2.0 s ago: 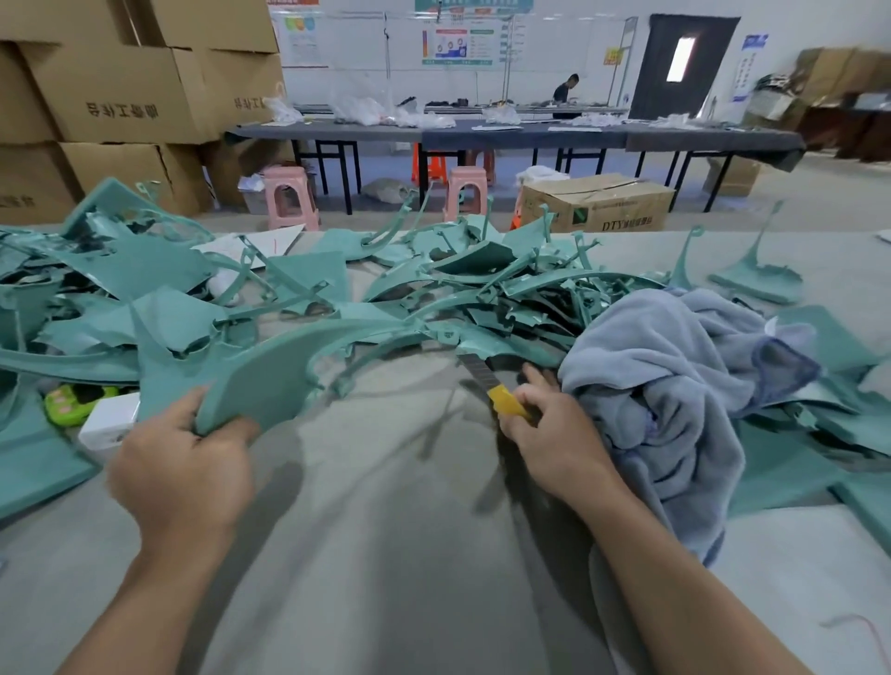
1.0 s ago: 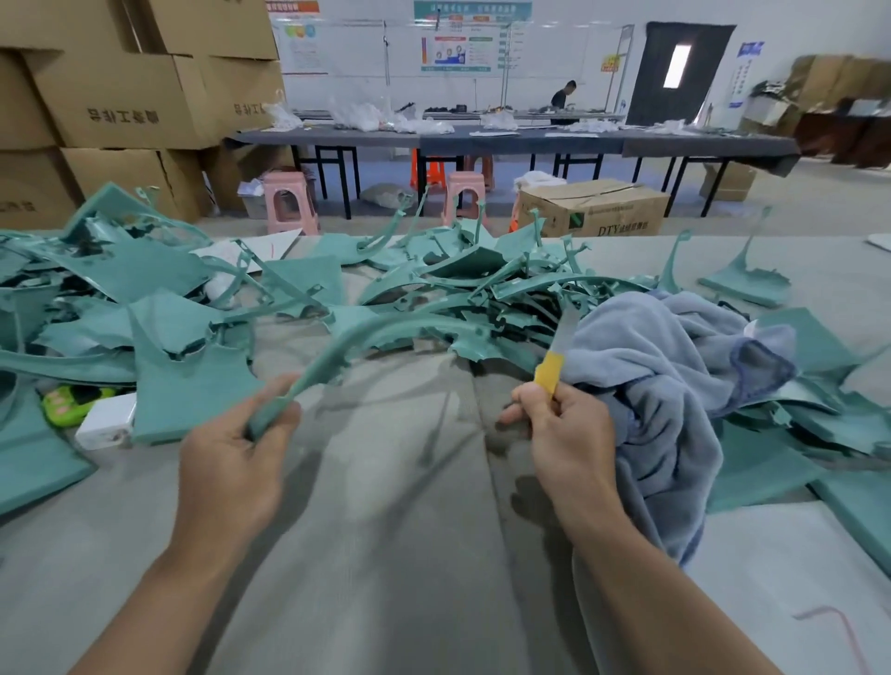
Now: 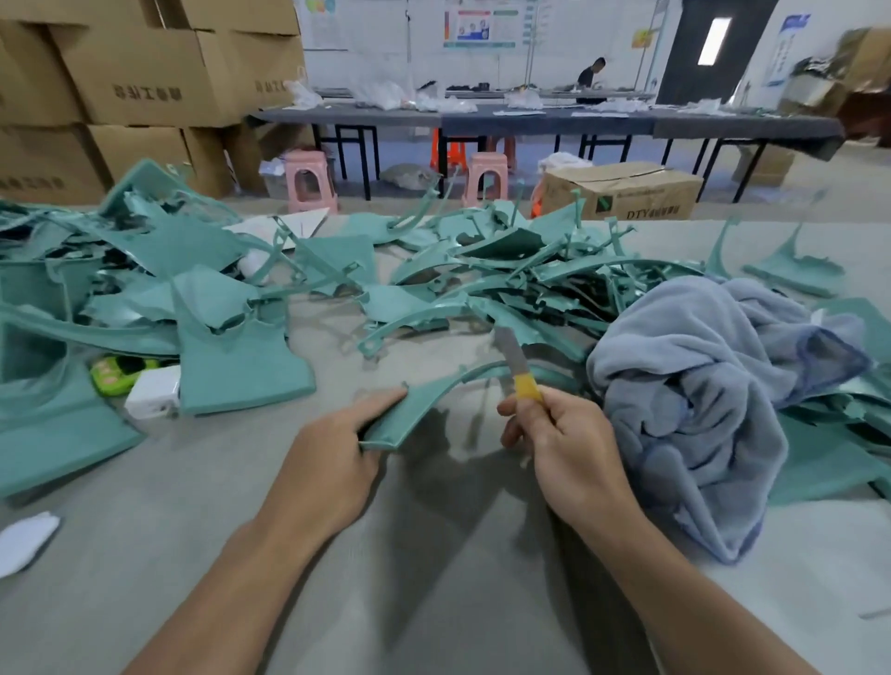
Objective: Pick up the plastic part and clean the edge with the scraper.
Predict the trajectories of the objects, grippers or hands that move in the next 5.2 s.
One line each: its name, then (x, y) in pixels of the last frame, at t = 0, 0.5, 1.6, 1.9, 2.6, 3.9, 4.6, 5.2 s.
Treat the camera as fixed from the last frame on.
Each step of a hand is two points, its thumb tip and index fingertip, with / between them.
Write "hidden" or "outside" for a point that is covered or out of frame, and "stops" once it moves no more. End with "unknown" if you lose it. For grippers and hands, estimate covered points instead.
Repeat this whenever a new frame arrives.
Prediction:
teal plastic part with long curved arm: (411, 412) (424, 418) (419, 416) (414, 416) (412, 414) (383, 419) stops
yellow-handled scraper blade: (521, 373) (446, 432) (519, 383) (585, 388) (462, 404) (559, 371) (534, 375) (482, 440)
left hand: (372, 441)/(404, 386) (382, 445)/(416, 391) (379, 438)/(417, 390) (385, 431)/(414, 392) (395, 430)/(417, 390) (361, 430)/(369, 424) (370, 428)/(378, 407) (367, 431)/(378, 408)
right hand: (522, 393)/(505, 422) (457, 447)/(482, 487) (522, 403)/(527, 443) (593, 395)/(597, 439) (472, 419)/(483, 457) (570, 384)/(577, 429) (540, 393)/(556, 436) (490, 437)/(495, 442)

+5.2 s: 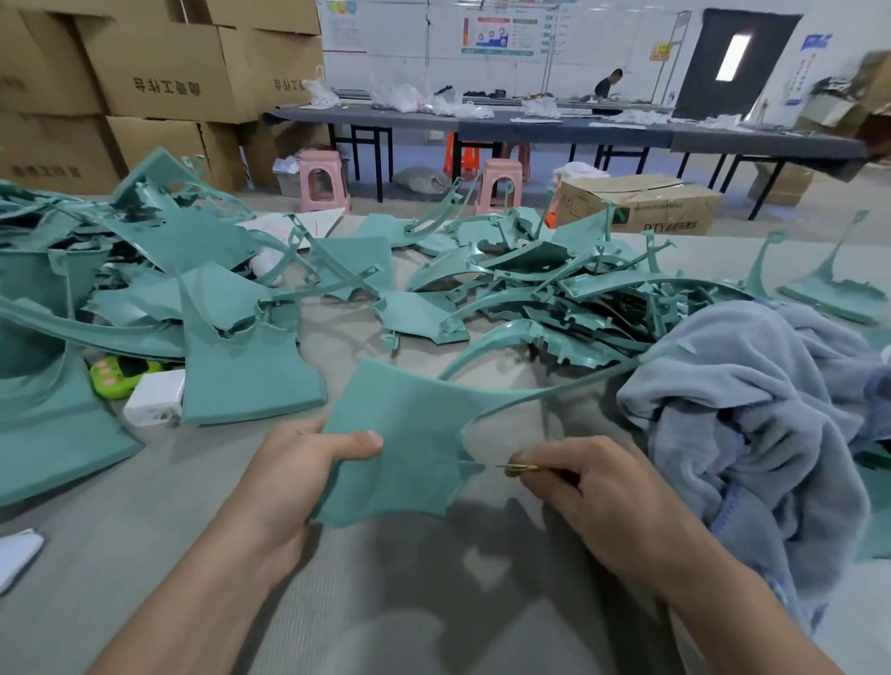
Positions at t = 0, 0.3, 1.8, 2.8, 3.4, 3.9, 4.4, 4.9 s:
teal plastic part with long curved arm: (404, 438) (404, 438) (402, 426) (404, 424) (403, 399) (417, 405) (399, 396) (432, 393)
yellow-handled scraper blade: (510, 468) (502, 451) (483, 468) (523, 423) (437, 484) (460, 473) (547, 399) (578, 381)
left hand: (383, 451)/(395, 425) (387, 451)/(394, 427) (380, 434)/(389, 428) (383, 433)/(392, 425) (351, 402)/(378, 415) (371, 416)/(379, 445) (351, 406)/(361, 432) (383, 417)/(383, 432)
right hand: (521, 466)/(522, 469) (514, 465)/(521, 480) (493, 483)/(507, 498) (518, 451)/(523, 479) (451, 508)/(473, 526) (463, 474)/(485, 499) (530, 427)/(517, 458) (577, 403)/(566, 410)

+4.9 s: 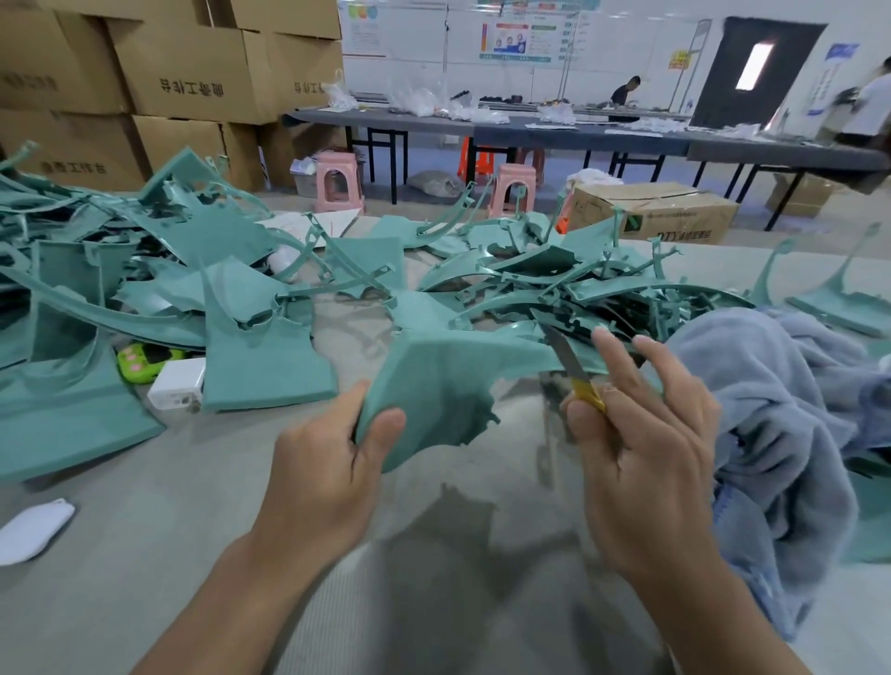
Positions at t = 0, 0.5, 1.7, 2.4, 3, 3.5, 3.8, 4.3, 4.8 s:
teal plastic part with long curved arm: (439, 384) (422, 410) (452, 465) (402, 401) (401, 408) (389, 416) (408, 420) (472, 412) (435, 434)
yellow-handled scraper blade: (578, 379) (585, 397) (577, 390) (415, 505) (504, 421) (530, 409) (566, 392) (577, 385) (565, 393)
left hand: (392, 404)/(391, 420) (374, 409)/(366, 434) (424, 444)/(437, 418) (350, 396)/(374, 383) (353, 400)/(373, 384) (346, 400)/(363, 387) (360, 404)/(383, 394) (443, 471)/(450, 436) (408, 407)/(412, 399)
right hand: (576, 398)/(566, 406) (591, 413)/(583, 436) (557, 410)/(536, 409) (432, 522)/(464, 545) (509, 446)/(525, 484) (528, 433)/(527, 470) (559, 412)/(551, 459) (543, 409)/(516, 427) (539, 415)/(518, 441)

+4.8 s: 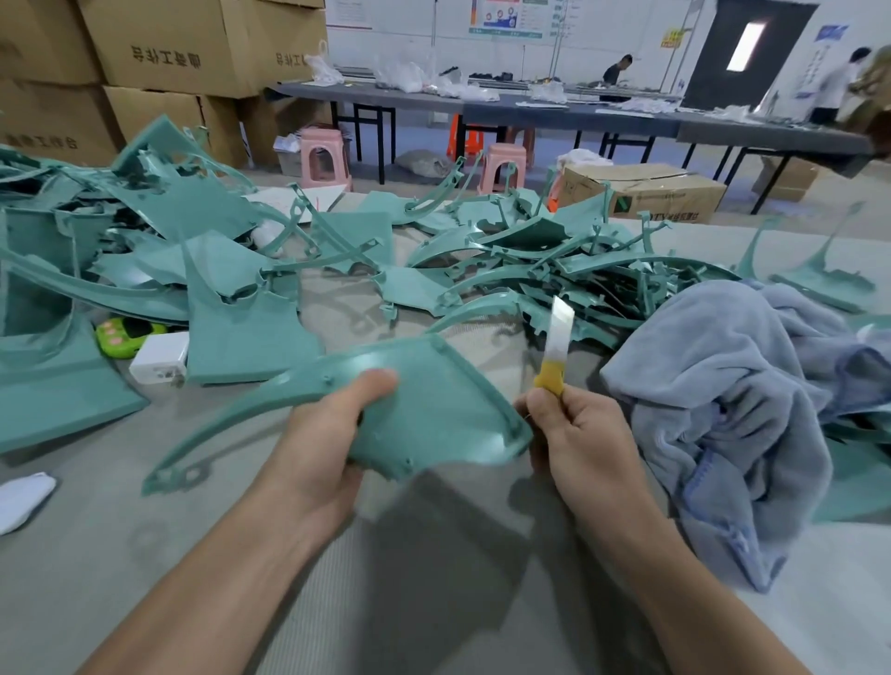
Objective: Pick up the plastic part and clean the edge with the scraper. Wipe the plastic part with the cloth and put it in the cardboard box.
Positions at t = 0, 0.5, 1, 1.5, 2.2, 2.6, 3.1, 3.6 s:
teal plastic part with long curved arm: (425, 404) (384, 368) (394, 375) (456, 443) (443, 368) (404, 367) stops
yellow-handled scraper blade: (554, 362) (521, 377) (520, 385) (533, 403) (552, 428) stops
blue-grey cloth: (727, 404) (727, 404) (727, 404) (727, 404) (727, 404) (725, 368) (667, 385) (609, 347)
left hand: (398, 377)/(402, 370) (346, 353)/(348, 344) (364, 354)/(366, 335) (430, 442)/(438, 397) (419, 397)/(431, 384) (385, 389)/(394, 377) (394, 385)/(396, 390) (385, 395)/(391, 388)
right hand: (528, 385)/(507, 410) (509, 409)/(512, 455) (517, 414)/(526, 461) (525, 407)/(469, 430) (553, 397)/(575, 332) (721, 354)/(718, 343) (530, 382)/(516, 401) (590, 337)/(571, 334)

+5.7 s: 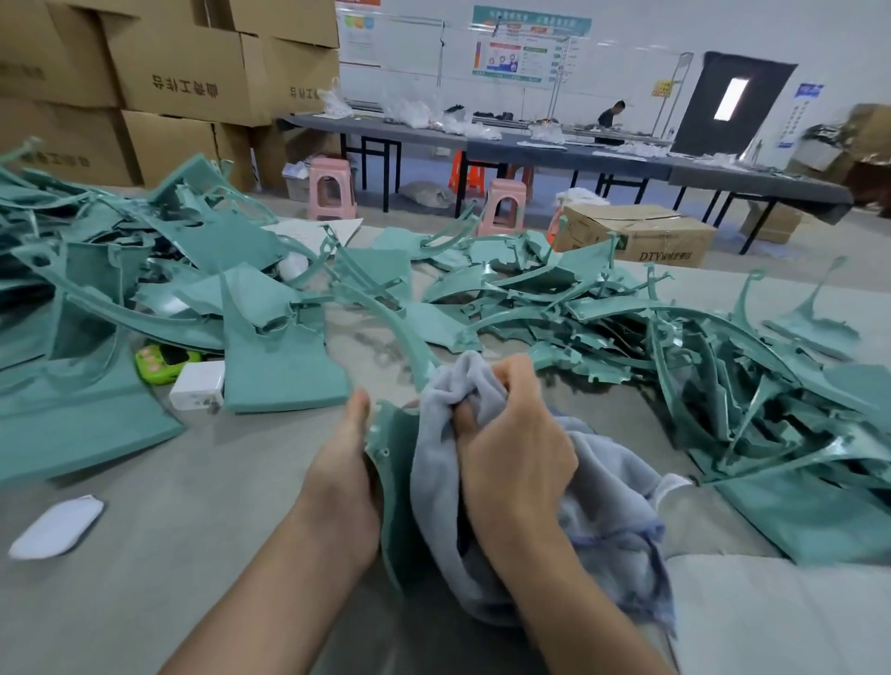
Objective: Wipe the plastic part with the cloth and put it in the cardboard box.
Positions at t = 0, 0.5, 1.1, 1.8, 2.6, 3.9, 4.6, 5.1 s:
teal plastic part with long curved arm: (395, 473) (376, 407) (390, 461) (398, 498) (393, 510) (490, 434) (498, 406) (483, 420)
blue-grey cloth: (557, 501) (540, 501) (578, 515) (561, 486) (507, 512) (632, 450) stops
left hand: (368, 390)/(440, 405) (372, 410)/(422, 401) (369, 416)/(415, 394) (394, 454)/(431, 415) (380, 478)/(443, 406) (459, 420)/(463, 406) (471, 427)/(421, 350) (408, 398)/(446, 416)
right hand: (468, 389)/(485, 395) (396, 523)/(388, 428) (450, 608)/(463, 572) (437, 368)/(436, 373) (460, 437)/(477, 443) (494, 428)/(487, 411) (501, 435)/(498, 407) (505, 429)/(495, 409)

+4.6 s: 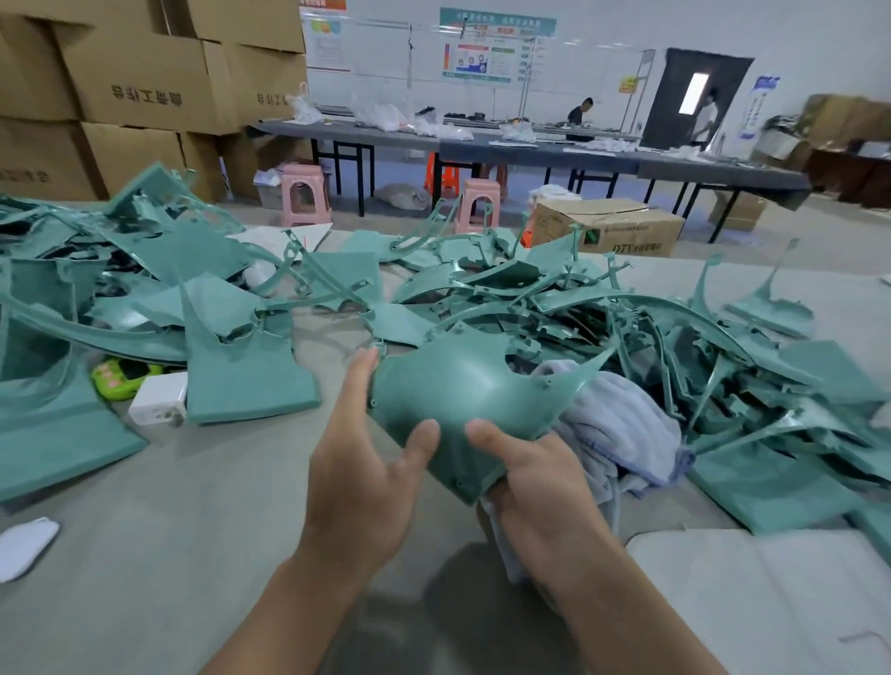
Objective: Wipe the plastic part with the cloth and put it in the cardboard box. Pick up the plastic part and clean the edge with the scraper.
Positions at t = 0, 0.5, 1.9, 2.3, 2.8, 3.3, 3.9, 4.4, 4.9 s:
teal plastic part with long curved arm: (459, 401) (446, 415) hidden hidden hidden hidden hidden hidden hidden
blue-grey cloth: (606, 434) (606, 434) (606, 434) (606, 434) (606, 434) (606, 434) (606, 434) (606, 434) (596, 468)
teal plastic part with long curved arm: (533, 355) (533, 355) (533, 355) (533, 355) (533, 355) (533, 355) (502, 346) (417, 315) (371, 327)
left hand: (432, 423)/(380, 349) (370, 398)/(407, 413) unknown

